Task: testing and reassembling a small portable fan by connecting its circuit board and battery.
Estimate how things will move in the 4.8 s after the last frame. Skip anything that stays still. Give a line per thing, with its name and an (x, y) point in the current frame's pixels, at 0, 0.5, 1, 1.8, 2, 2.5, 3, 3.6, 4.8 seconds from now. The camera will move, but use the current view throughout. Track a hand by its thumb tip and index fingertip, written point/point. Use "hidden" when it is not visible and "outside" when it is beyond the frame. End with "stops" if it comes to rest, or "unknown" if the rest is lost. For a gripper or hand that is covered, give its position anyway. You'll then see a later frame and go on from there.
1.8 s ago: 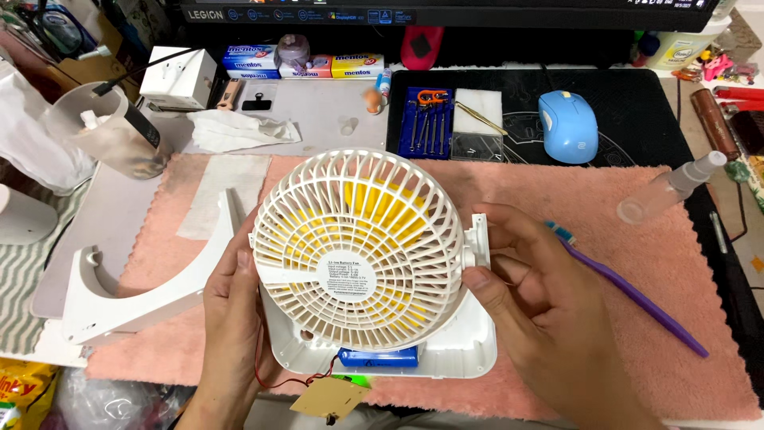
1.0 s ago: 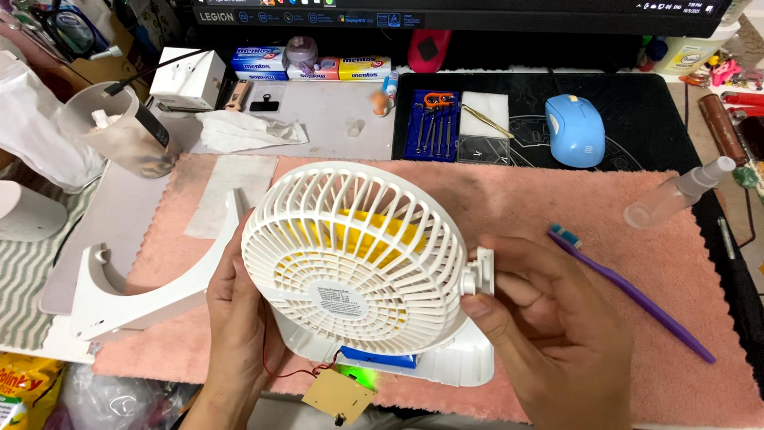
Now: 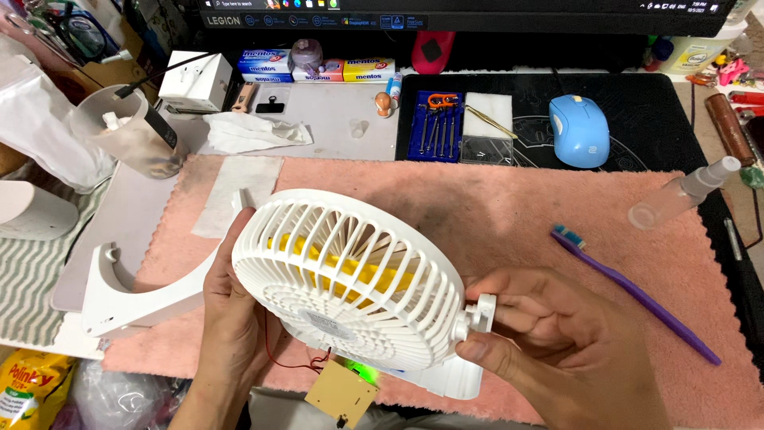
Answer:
white portable fan with yellow blades: (353, 284) (355, 270) (358, 265) (369, 271) (369, 271) (373, 277) (379, 270) (380, 275) (399, 212)
small circuit board with green LED: (343, 393) (341, 392) (340, 392) (340, 396) (342, 396) (344, 397) (343, 395) (340, 398) (263, 358)
left hand: (255, 272)/(249, 215) (246, 269)/(245, 214) (303, 297)/(267, 224) (318, 291)/(289, 209) (317, 291)/(302, 208) (320, 280)/(315, 236) (328, 258)/(325, 233) (333, 252)/(330, 245) (267, 192)/(306, 253)
right hand: (459, 347)/(468, 299) (469, 314)/(465, 264) (464, 307)/(467, 245) (482, 295)/(482, 241) (511, 293)/(483, 241) (513, 292)/(484, 252) (518, 293)/(490, 239) (494, 291)/(481, 250) (474, 183)/(454, 143)

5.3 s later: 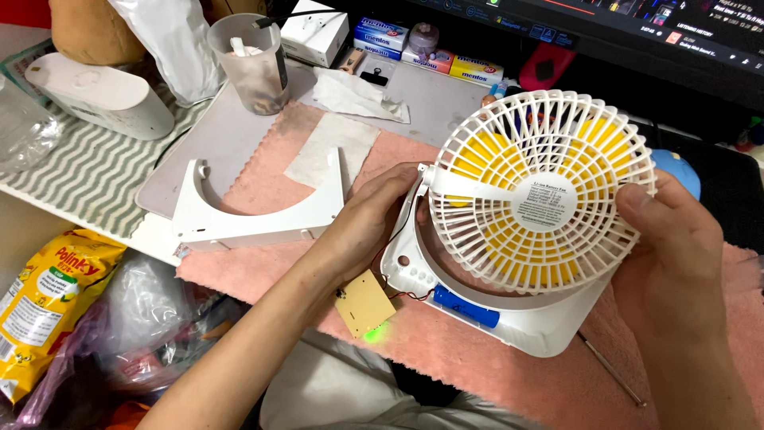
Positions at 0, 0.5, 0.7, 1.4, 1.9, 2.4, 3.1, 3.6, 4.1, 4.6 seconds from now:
white portable fan with yellow blades: (532, 215) (523, 226) (524, 229) (517, 230) (520, 241) (533, 249) (528, 241) (515, 237) (513, 242) (524, 238)
small circuit board with green LED: (364, 305) (364, 308) (366, 309) (361, 309) (356, 312) (369, 318) (379, 325) (376, 333) stops
left hand: (416, 171)/(426, 201) (419, 173)/(445, 174) (420, 176)/(444, 172) (419, 213)/(432, 169) (405, 231)/(422, 185) (407, 219)/(420, 182) (401, 232)/(441, 175) (418, 224)/(431, 179) (415, 228)/(428, 193) (432, 245)/(444, 180)
right hand: (629, 196)/(604, 177) (607, 204)/(594, 190) (604, 210)/(594, 193) (599, 217)/(587, 199) (595, 273)/(613, 211) (593, 274)/(621, 204) (599, 246)/(602, 206) (584, 215)/(578, 193) (579, 220)/(569, 196) (588, 223)/(584, 203)

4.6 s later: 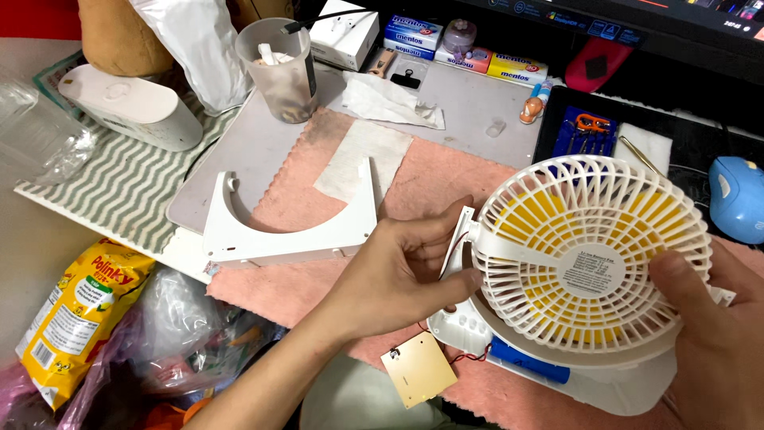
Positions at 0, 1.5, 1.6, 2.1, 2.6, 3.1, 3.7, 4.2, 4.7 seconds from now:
white portable fan with yellow blades: (583, 270) (542, 262) (540, 261) (545, 263) (546, 260) (547, 264) (546, 267) (545, 264) (556, 265)
small circuit board with green LED: (419, 369) (459, 380) (462, 381) (469, 380) (465, 379) (466, 380) (455, 380) (443, 380) (458, 381)
left hand: (479, 279)/(491, 204) (496, 257)/(485, 223) (490, 252)/(479, 220) (492, 245)/(483, 221) (493, 230)/(484, 209) (495, 242)/(489, 215) (484, 238)/(482, 215) (489, 254)/(488, 219) (498, 241)/(493, 210)
right hand: (658, 252)/(651, 227) (681, 287)/(649, 264) (681, 288)/(652, 264) (684, 290)/(656, 261) (670, 304)/(656, 244) (675, 302)/(662, 264) (673, 310)/(652, 255) (664, 303)/(640, 264) (665, 312)/(660, 269)

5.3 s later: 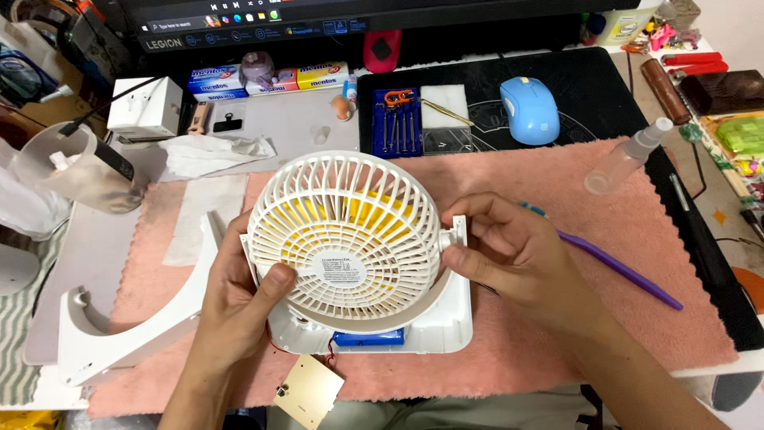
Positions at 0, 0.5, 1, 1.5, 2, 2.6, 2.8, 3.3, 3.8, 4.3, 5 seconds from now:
white portable fan with yellow blades: (351, 251) (340, 253) (330, 261) (320, 265) (325, 262) (323, 297) (322, 297) (320, 296) (323, 295) (327, 265) (330, 262)
left hand: (287, 269)/(279, 214) (289, 282)/(263, 215) (303, 313)/(266, 239) (288, 321)/(262, 249) (304, 312)/(259, 262) (278, 317)/(262, 288) (278, 315)/(263, 287) (286, 316)/(277, 277) (312, 337)/(295, 270) (319, 319)/(314, 276) (324, 296)/(317, 224)
right hand: (448, 256)/(445, 224) (441, 252)/(430, 215) (441, 275)/(433, 227) (428, 289)/(436, 248) (437, 268)/(437, 227) (439, 282)/(433, 228) (437, 270)/(426, 236) (434, 267)/(426, 232) (440, 271)/(431, 227) (440, 274)/(429, 232) (451, 259)/(430, 223)

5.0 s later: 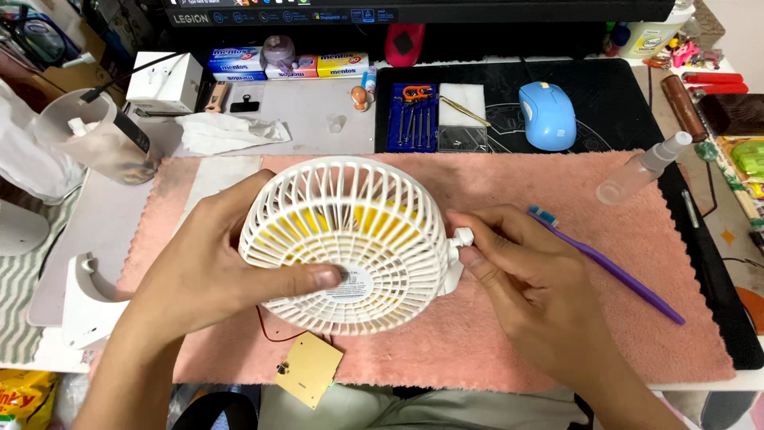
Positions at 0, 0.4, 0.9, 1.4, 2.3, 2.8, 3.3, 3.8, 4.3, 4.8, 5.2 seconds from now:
white portable fan with yellow blades: (345, 246) (347, 246) (346, 243) (346, 234) (300, 245) (305, 244) (351, 204) (358, 203) (372, 221) (366, 218) (366, 218)
small circuit board with green LED: (309, 369) (306, 371) (304, 372) (303, 369) (288, 362) (286, 362) (296, 354) (305, 350) (328, 353) (318, 351) (318, 351)
left hand: (337, 278)/(334, 208) (334, 298)/(297, 240) (331, 293)/(295, 239) (314, 273)/(283, 183) (204, 226)/(250, 166) (208, 224)/(254, 171) (293, 228)/(288, 175) (296, 208)/(299, 183) (282, 214)/(311, 232) (247, 228)/(248, 235) (258, 249)/(273, 249)
right hand: (464, 253)/(446, 216) (465, 251)/(439, 219) (463, 249)/(442, 213) (458, 242)/(441, 209) (366, 285)/(371, 226) (374, 281)/(375, 226) (442, 194)/(427, 176) (415, 184)/(413, 166) (424, 203)/(414, 183) (323, 307)/(335, 306) (276, 312)/(277, 278)

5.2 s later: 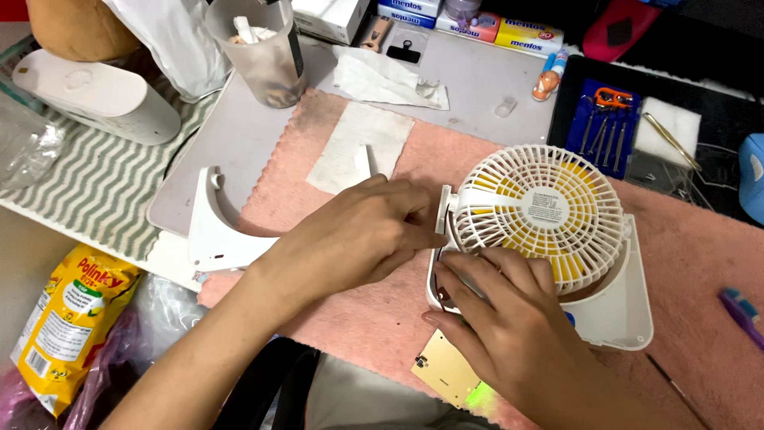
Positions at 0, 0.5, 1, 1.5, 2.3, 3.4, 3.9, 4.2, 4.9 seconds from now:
small circuit board with green LED: (450, 368) (450, 368) (450, 368) (450, 368) (450, 368) (464, 367) (472, 300) (478, 283) (492, 277)
left hand: (434, 241)/(444, 244) (436, 228)/(447, 213) (451, 219)/(468, 180) (458, 208)/(463, 200) (438, 199)/(453, 181) (414, 281)/(450, 274) (443, 320)/(458, 294) (455, 292)/(461, 268) (468, 273)/(474, 250)
right hand: (429, 315)/(439, 277) (446, 316)/(441, 278) (444, 321)/(437, 282) (450, 310)/(444, 289) (514, 341)/(523, 294) (508, 356)/(483, 339) (534, 300)/(501, 286) (525, 313)/(502, 307) (522, 314)/(523, 300)

